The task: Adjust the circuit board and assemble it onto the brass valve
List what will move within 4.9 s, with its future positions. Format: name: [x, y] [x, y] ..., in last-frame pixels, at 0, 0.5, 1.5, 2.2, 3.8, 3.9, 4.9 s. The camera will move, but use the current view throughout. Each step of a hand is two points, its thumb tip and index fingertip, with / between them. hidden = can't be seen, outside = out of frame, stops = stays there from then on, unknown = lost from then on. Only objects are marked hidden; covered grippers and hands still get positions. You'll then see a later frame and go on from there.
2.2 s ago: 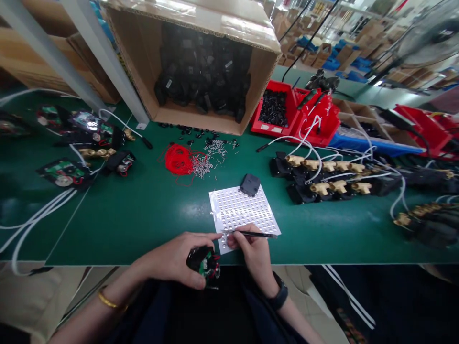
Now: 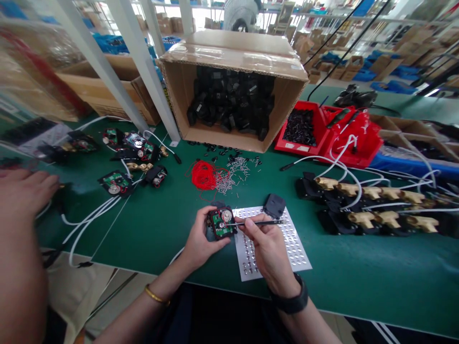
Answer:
brass valve unit with black circuit-board housing and white cable: [222, 223] [221, 222] [222, 219] [225, 218] [223, 223] [221, 221] [240, 203]
black square plastic cover: [274, 205] [274, 205] [274, 205] [269, 200] [226, 224] [224, 223] [243, 206]
black tweezers: [258, 223] [256, 223] [255, 215] [269, 196] hidden [243, 221] [261, 206]
left hand: [227, 239]/[215, 210] [228, 239]/[215, 209] [227, 234]/[217, 213] [229, 231]/[216, 204] [229, 244]/[217, 207] [221, 233]/[216, 198] [162, 197]/[165, 184]
right hand: [247, 220]/[251, 222] [244, 219]/[247, 222] [241, 212]/[243, 215] [261, 201]/[273, 196] unknown

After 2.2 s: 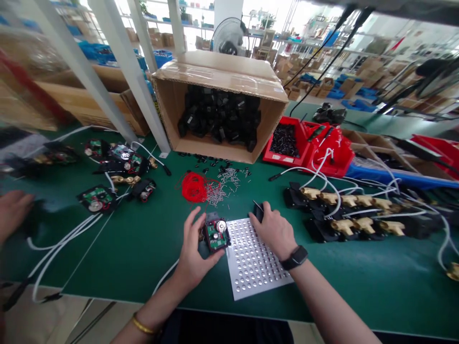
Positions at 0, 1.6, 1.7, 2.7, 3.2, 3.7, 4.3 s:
brass valve unit with black circuit-board housing and white cable: [216, 233] [214, 238] [213, 236] [231, 217] [234, 208] [238, 209] [239, 230]
black square plastic cover: [259, 211] [217, 239] [215, 238] [234, 220] [232, 215] [236, 220] [237, 242]
black tweezers: [259, 207] hidden [234, 235] [251, 219] hidden hidden hidden
left hand: [220, 247]/[207, 219] [221, 261]/[208, 221] [212, 250]/[206, 213] [150, 214]/[153, 200] [224, 248]/[227, 247] [222, 251]/[228, 256] [232, 264]/[234, 264]

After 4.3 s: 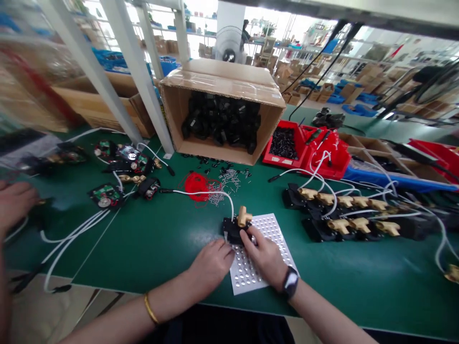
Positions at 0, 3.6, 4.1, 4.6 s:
right hand: [253, 242]/[241, 233] [256, 201]/[260, 199] unknown

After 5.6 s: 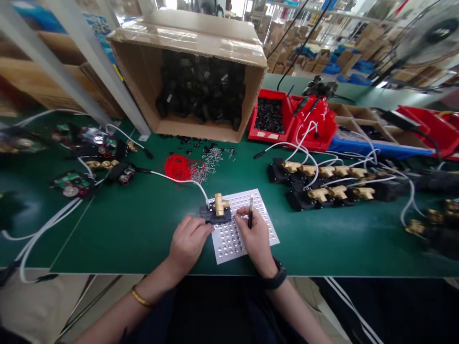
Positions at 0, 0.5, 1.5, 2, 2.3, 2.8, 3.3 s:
brass valve unit with black circuit-board housing and white cable: [217, 211] [216, 211] [218, 210] [219, 211] [218, 210] [291, 199] [291, 203]
black square plastic cover: [218, 220] [218, 219] [219, 218] [220, 220] [219, 219] [287, 206] [289, 211]
black tweezers: [250, 212] [238, 220] [230, 220] [240, 238] [226, 212] [284, 204] [401, 218]
left hand: [211, 228]/[211, 228] [208, 224]/[208, 227] [215, 228]/[200, 223] unknown
right hand: [239, 216]/[239, 213] [235, 221]/[231, 220] [237, 226]/[230, 224] [237, 237]/[235, 220] [217, 224]/[224, 202] [274, 208]/[285, 200] [376, 209]/[386, 207]

